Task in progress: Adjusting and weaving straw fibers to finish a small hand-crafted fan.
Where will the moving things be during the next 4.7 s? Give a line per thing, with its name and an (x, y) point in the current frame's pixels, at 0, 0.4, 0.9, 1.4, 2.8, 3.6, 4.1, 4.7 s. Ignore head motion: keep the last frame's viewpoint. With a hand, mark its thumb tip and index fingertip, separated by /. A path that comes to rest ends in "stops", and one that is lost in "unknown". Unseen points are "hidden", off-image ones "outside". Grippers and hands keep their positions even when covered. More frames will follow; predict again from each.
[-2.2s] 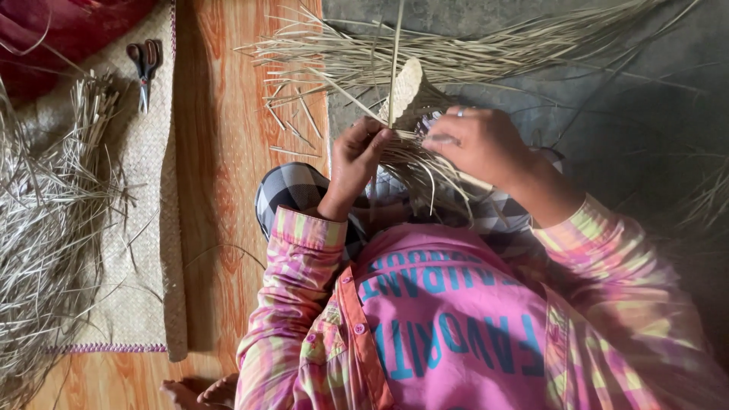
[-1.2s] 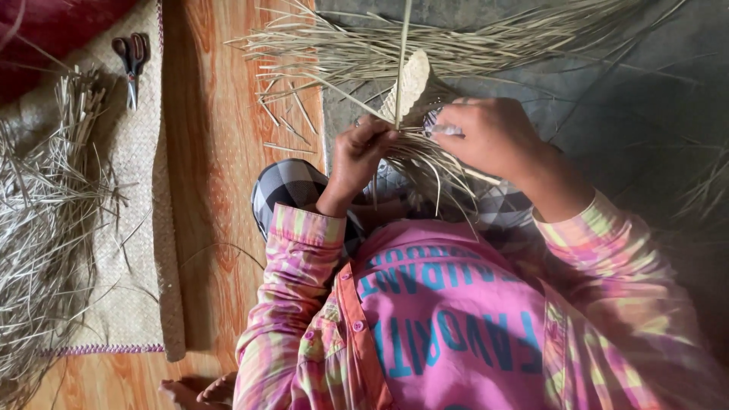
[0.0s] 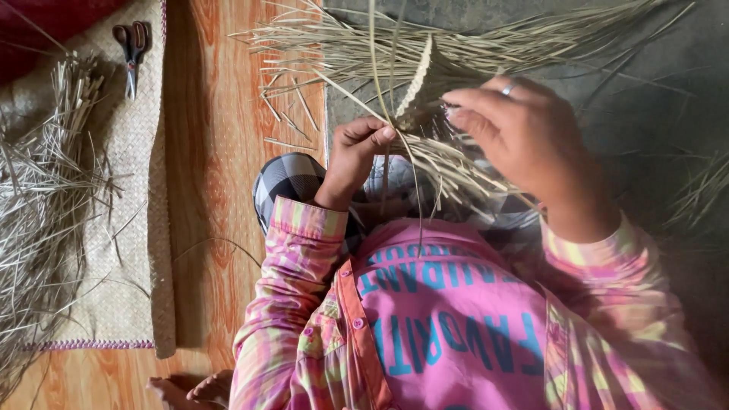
woven straw piece with loose strands: (419, 112) (422, 116) (412, 127) (411, 127) (405, 149) (414, 127) stops
small white-handled knife: (451, 112) (457, 113) hidden hidden (452, 130) hidden hidden hidden
left hand: (389, 134)/(391, 132) (384, 133)/(389, 130) (386, 126)/(393, 127) (406, 131)/(404, 128) (397, 145)/(397, 134) (397, 136)/(400, 131) (394, 149)/(393, 140) (397, 144)/(398, 135)
right hand: (452, 118)/(453, 95) (465, 116)/(460, 109) (469, 134)/(463, 130) (428, 132)/(426, 123) (428, 153)/(413, 127) (429, 125)/(421, 118) (442, 139)/(424, 139) (438, 138)/(421, 138)

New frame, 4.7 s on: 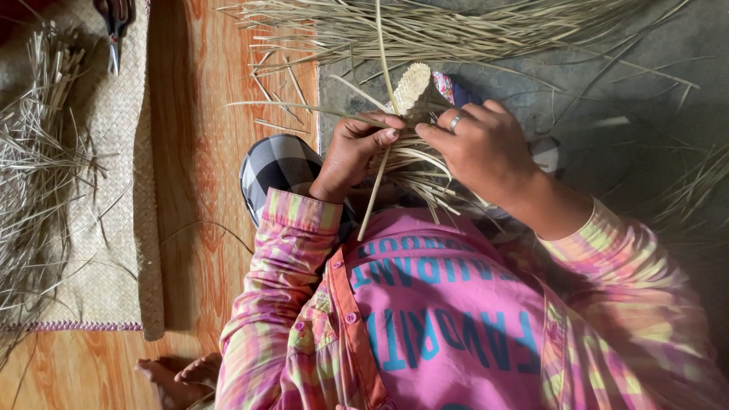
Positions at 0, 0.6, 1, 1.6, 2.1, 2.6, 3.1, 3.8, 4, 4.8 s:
woven straw piece with loose strands: (412, 116) (402, 126) (402, 137) (400, 154) (389, 157) (414, 156) (399, 152) (308, 156) (305, 153) (316, 153)
left hand: (397, 135)/(398, 126) (394, 144)/(393, 136) (394, 153)/(392, 146) (397, 177)/(395, 174) (384, 177)/(379, 172) (407, 188)/(402, 181) (395, 180)/(389, 175) (307, 195)/(300, 189) (309, 191)/(300, 186) (315, 186)/(309, 178)
right hand: (440, 130)/(423, 129) (413, 142)/(412, 146) (415, 151)/(412, 148) (420, 178)/(421, 172) (406, 174)/(408, 170) (429, 191)/(429, 189) (414, 188)/(418, 180) (332, 182)/(326, 180) (328, 177)/(328, 170) (337, 173)/(339, 162)

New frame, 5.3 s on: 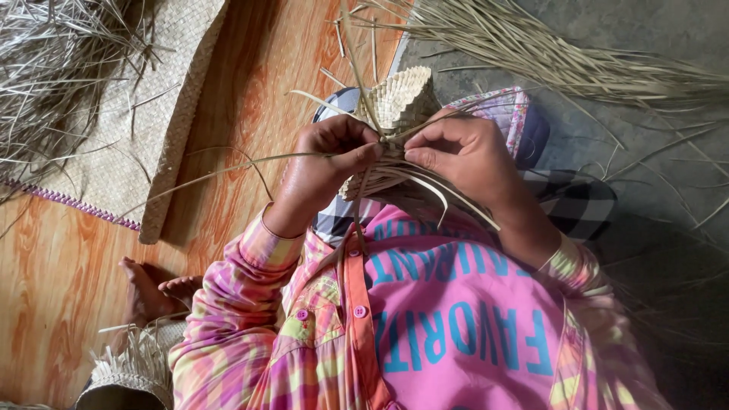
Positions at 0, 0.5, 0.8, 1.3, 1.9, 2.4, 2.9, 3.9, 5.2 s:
left hand: (382, 151)/(378, 143) (388, 163)/(376, 144) (385, 154)/(373, 139) (385, 148)/(382, 135) (394, 154)/(396, 135) (405, 161)/(399, 144) (395, 160)/(394, 143) (277, 208)/(270, 194) (397, 154)/(389, 150)
right hand: (407, 158)/(413, 149) (414, 156)/(405, 147) (421, 154)/(392, 141) (486, 161)/(488, 152) (455, 148)/(434, 133) (439, 142)/(429, 149) (436, 143)/(434, 139) (439, 146)/(439, 136) (425, 160)/(428, 153)

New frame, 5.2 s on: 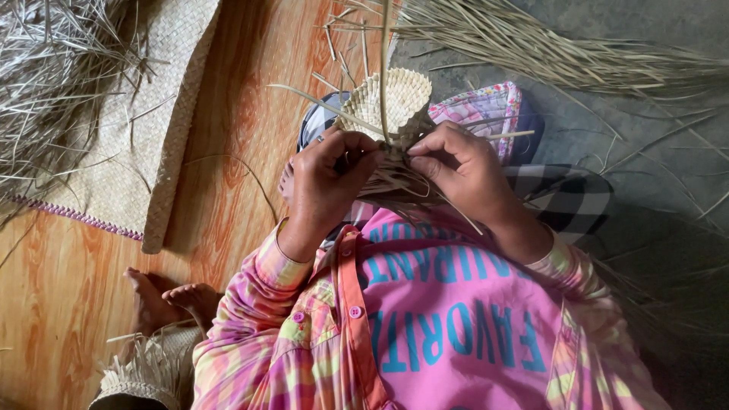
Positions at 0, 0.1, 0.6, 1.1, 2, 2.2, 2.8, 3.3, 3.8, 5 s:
woven straw piece with loose strands: (391, 125) (390, 126) (390, 124) (387, 125) (388, 127) (386, 128) (389, 128) (383, 127) (380, 116) (369, 126)
left hand: (382, 156)/(374, 153) (381, 157)/(371, 152) (382, 154)/(374, 153) (387, 154)/(375, 153) (382, 156)/(380, 149) (386, 157)/(366, 129) (386, 157)/(381, 158) (367, 151)/(368, 151) (378, 141)/(382, 133) (375, 153)/(379, 153)
right hand: (410, 160)/(413, 154) (410, 161)/(413, 156) (411, 160)/(412, 157) (408, 163)/(407, 157) (417, 156)/(409, 159) (417, 161)/(408, 156) (416, 166)/(409, 166) (453, 150)/(425, 153) (539, 295)/(552, 267) (526, 68)/(528, 62)

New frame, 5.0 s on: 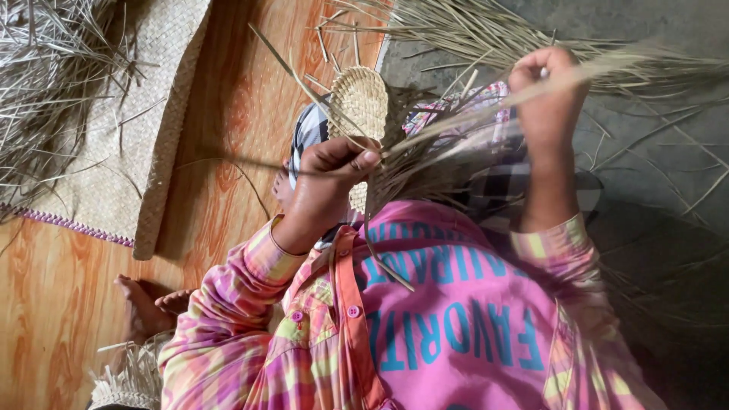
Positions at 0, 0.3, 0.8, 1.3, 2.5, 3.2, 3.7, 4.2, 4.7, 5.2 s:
woven straw piece with loose strands: (367, 131) (368, 131) (375, 127) (378, 122) (383, 117) (381, 112) (382, 115) (381, 120) (377, 127) (381, 131)
left hand: (374, 158)/(377, 158) (370, 158)/(374, 160) (378, 147)/(382, 150) (400, 176)/(390, 161) (389, 154)/(380, 149) (377, 149)/(380, 151) (384, 151)/(378, 152) (387, 153)/(382, 158) (381, 153)/(382, 157) (356, 144)/(351, 132)
right hand: (519, 75)/(521, 70) (553, 57)/(554, 55) (445, 200)/(445, 175) (395, 132)/(397, 143) (397, 194)/(386, 183) (425, 149)/(404, 133) (414, 140)/(414, 142) (403, 145)/(401, 145) (402, 150)/(401, 140) (408, 151)/(414, 143)

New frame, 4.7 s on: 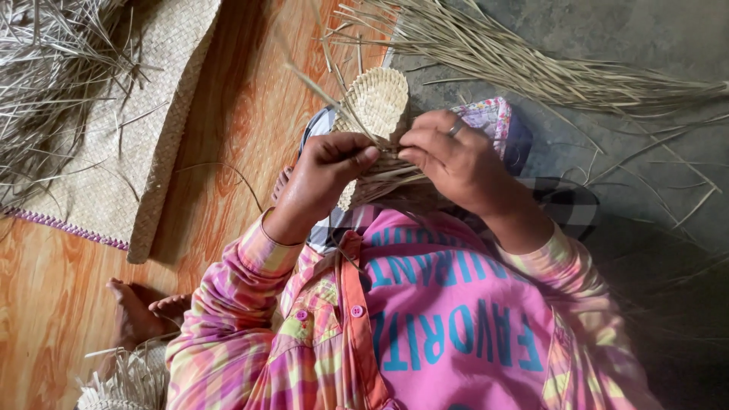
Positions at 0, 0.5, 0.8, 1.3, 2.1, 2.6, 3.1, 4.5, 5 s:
left hand: (382, 154)/(383, 157) (357, 144)/(353, 131) (388, 183)/(392, 169) (271, 286)/(250, 240) (318, 240)/(338, 237) (361, 230)/(365, 220) (376, 160)/(374, 152) (385, 153)/(376, 135) (379, 149)/(379, 149)
right hand: (402, 151)/(401, 141) (408, 152)/(414, 144) (411, 146)/(417, 140) (422, 138)/(427, 131) (425, 136)/(428, 129) (422, 136)/(426, 129) (402, 158)/(411, 147) (405, 160)/(410, 150) (415, 158)/(401, 148)

